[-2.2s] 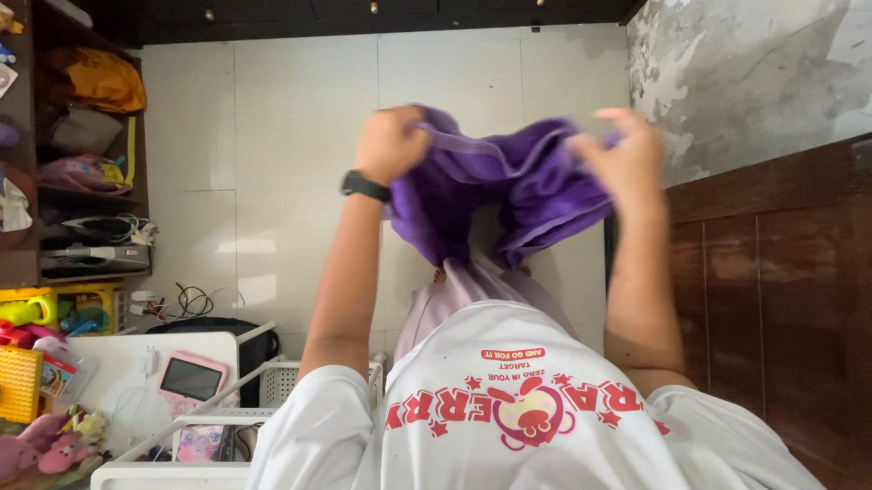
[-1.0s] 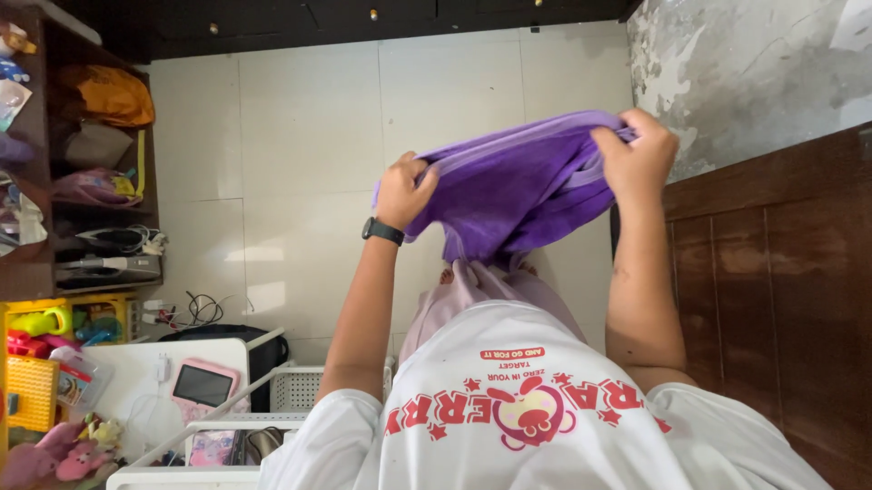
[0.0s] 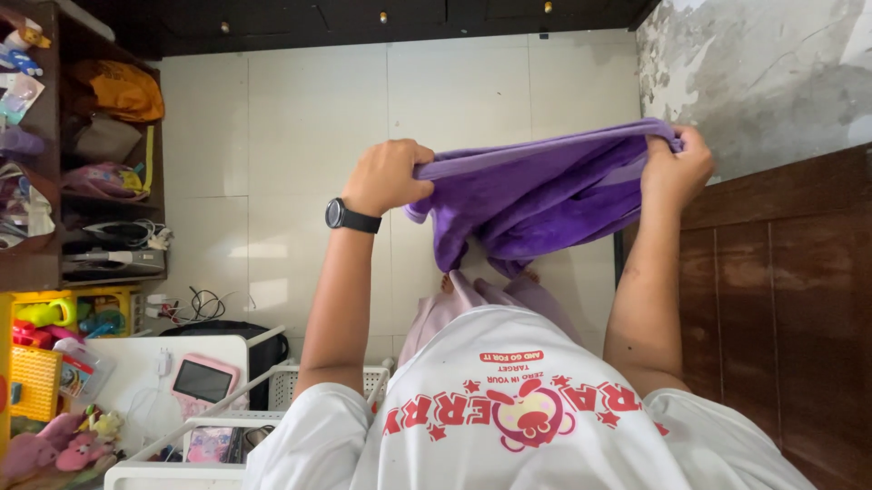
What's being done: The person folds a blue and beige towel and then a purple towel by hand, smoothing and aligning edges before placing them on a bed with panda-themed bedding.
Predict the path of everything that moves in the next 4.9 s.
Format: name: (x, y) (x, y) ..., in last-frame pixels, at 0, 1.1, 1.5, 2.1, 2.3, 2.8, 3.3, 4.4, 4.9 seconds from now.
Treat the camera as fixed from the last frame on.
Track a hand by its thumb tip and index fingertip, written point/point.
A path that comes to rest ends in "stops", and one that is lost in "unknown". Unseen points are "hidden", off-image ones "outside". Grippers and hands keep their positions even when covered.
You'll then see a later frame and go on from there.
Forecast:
purple towel: (534, 191) (484, 234) (484, 235) (499, 239) (510, 226) (578, 185) (531, 224) (544, 233) (571, 177)
left hand: (430, 186)/(432, 168) (485, 203)/(498, 167) (484, 191)/(487, 154) (495, 202)/(504, 145) (507, 202)/(508, 171) (493, 210)/(501, 206) (551, 183)/(543, 182) (541, 195)/(543, 187) (488, 228)/(471, 215)
right hand: (648, 136)/(660, 135) (509, 198)/(505, 195) (511, 219)/(503, 215) (504, 197)/(509, 179) (532, 162)/(538, 173) (792, 70)/(765, 93) (546, 199)/(549, 174) (560, 203)/(559, 149) (652, 117)/(660, 106)

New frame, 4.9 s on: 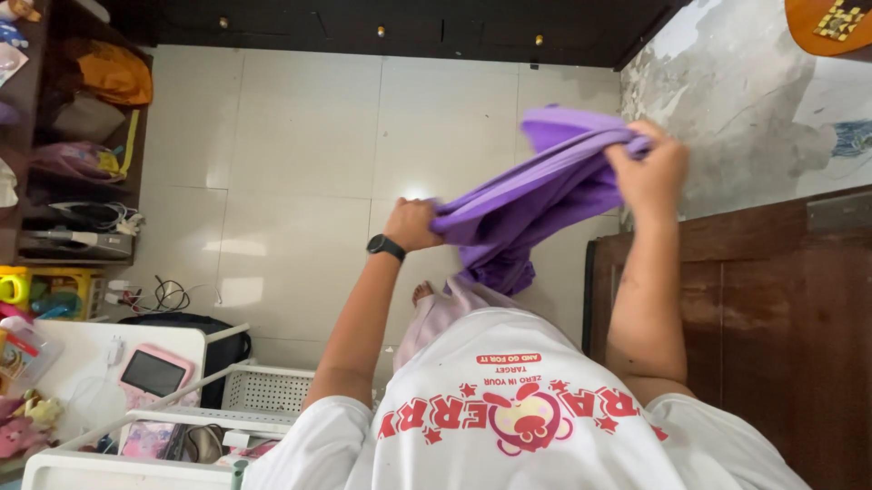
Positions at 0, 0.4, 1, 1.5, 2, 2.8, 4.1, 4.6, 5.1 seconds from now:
purple towel: (529, 197) (559, 190) (486, 191) (501, 231) (516, 241) (532, 208) (530, 203) (521, 207) (534, 202)
left hand: (450, 239)/(435, 226) (398, 210)/(384, 210) (354, 95)/(341, 83) (492, 164)/(486, 152) (509, 217)/(506, 200) (456, 189)/(460, 177) (499, 151)/(506, 143) (505, 184)/(511, 167) (452, 170)/(456, 164)
right hand: (602, 147)/(609, 138) (677, 127)/(681, 131) (640, 176)/(653, 175) (526, 217)/(550, 181) (544, 193)/(538, 175) (613, 156)/(628, 137) (561, 173)/(589, 120) (556, 159)/(568, 149) (636, 137)/(662, 103)

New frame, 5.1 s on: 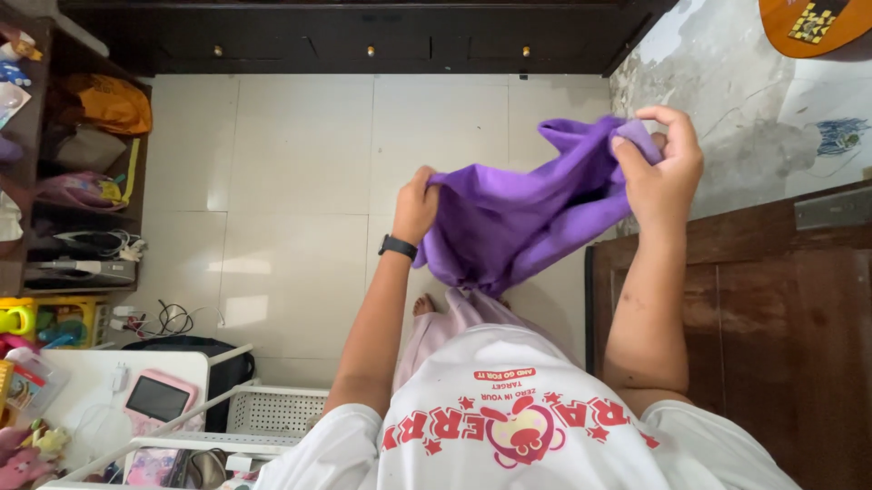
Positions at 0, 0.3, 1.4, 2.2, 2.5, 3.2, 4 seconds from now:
purple towel: (518, 215) (489, 250) (484, 244) (500, 220) (492, 226) (478, 242) (474, 264)
left hand: (438, 187)/(442, 180) (497, 190)/(503, 180) (468, 207)/(471, 200) (445, 239)/(430, 241) (450, 216)/(443, 224) (464, 219)/(463, 224) (469, 229)/(463, 230)
right hand: (611, 148)/(633, 114) (500, 215)/(508, 188) (490, 224)/(497, 181) (546, 138)/(549, 133) (530, 157)/(551, 152) (490, 194)/(496, 187) (480, 249)/(479, 230)

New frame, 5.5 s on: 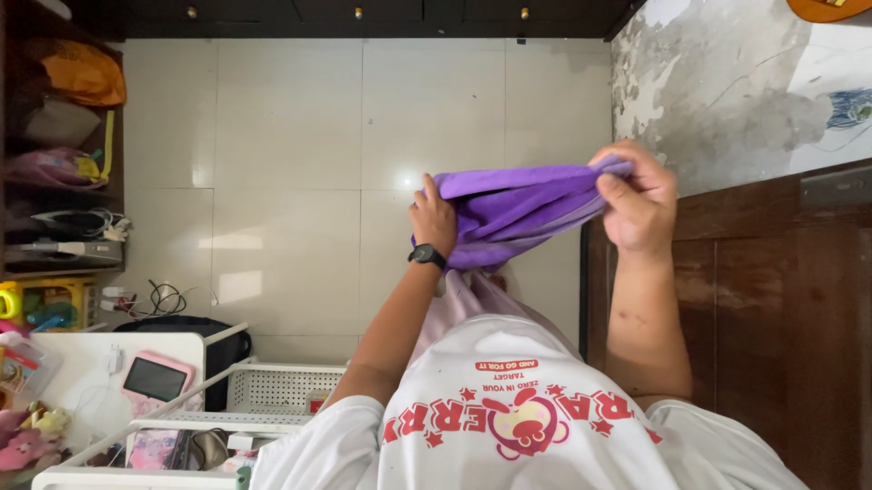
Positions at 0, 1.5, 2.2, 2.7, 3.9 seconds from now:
purple towel: (518, 211) (523, 204) (539, 194) (541, 198) (504, 219)
left hand: (442, 209)/(430, 192) (411, 226)/(395, 199) (526, 214)/(514, 205) (467, 203)/(469, 197) (470, 211)/(467, 195)
right hand: (598, 176)/(594, 164) (696, 153)/(692, 145) (614, 147)/(613, 139) (648, 140)/(655, 129) (538, 191)/(539, 185)

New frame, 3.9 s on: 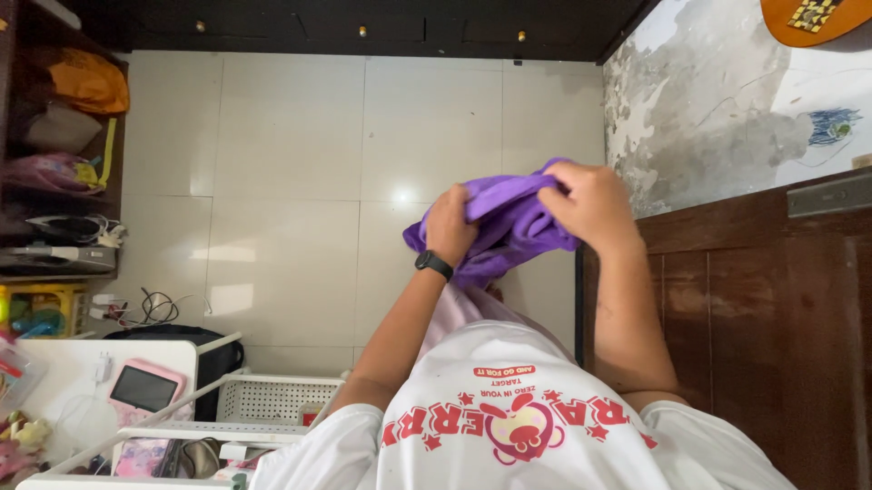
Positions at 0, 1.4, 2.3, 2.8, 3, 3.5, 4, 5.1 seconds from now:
purple towel: (504, 220) (463, 149) (447, 205) (449, 205) (457, 208) (483, 201) (494, 192) (489, 177)
left hand: (470, 215)/(468, 199) (216, 102)/(225, 98) (437, 169)/(440, 155) (422, 159)/(428, 144) (447, 165)/(456, 147) (434, 215)/(436, 199) (442, 168)/(437, 151) (385, 192)/(390, 186)
right hand: (539, 191)/(539, 185) (790, 47)/(765, 87) (460, 173)/(458, 153) (471, 164)/(481, 154) (474, 157)/(470, 149) (527, 131)/(520, 127) (530, 138)/(547, 101) (555, 115)/(569, 107)

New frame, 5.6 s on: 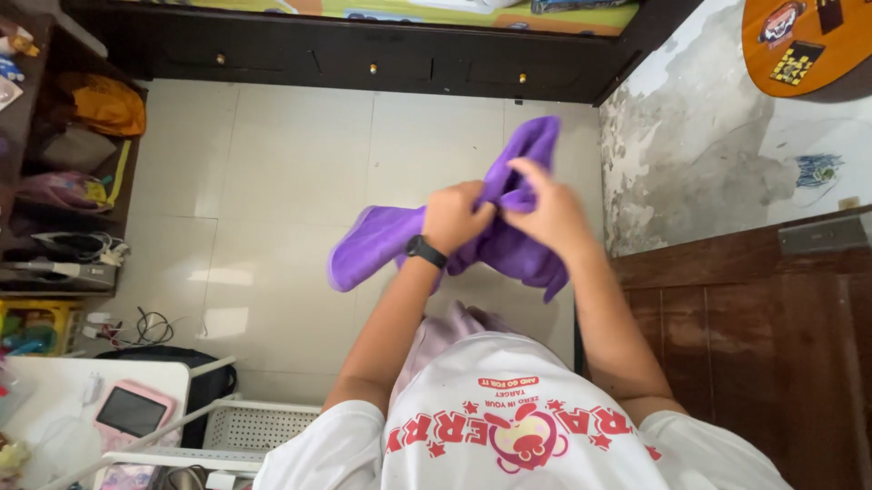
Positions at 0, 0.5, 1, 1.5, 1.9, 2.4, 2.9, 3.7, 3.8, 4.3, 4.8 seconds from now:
purple towel: (493, 231) (482, 226) (534, 193) (513, 195) (458, 236) (414, 244) (453, 225) (502, 220) (492, 213) (439, 194) (399, 184)
left hand: (485, 206)/(481, 197) (426, 220)/(433, 200) (380, 231)/(381, 226) (443, 241)/(449, 244) (448, 234)/(451, 234) (439, 224)/(446, 227) (447, 214)/(440, 233) (351, 223)/(347, 209) (340, 210)/(332, 189) (257, 182)/(240, 147) (231, 165)/(234, 154)
right hand: (511, 212)/(514, 168) (509, 190)/(513, 176) (586, 160)/(595, 140) (587, 106)/(596, 116) (494, 190)/(492, 201) (450, 277)/(465, 209) (508, 213)/(500, 199) (660, 184)/(666, 167) (649, 187)/(657, 173) (590, 186)/(588, 165) (567, 161)/(566, 148)

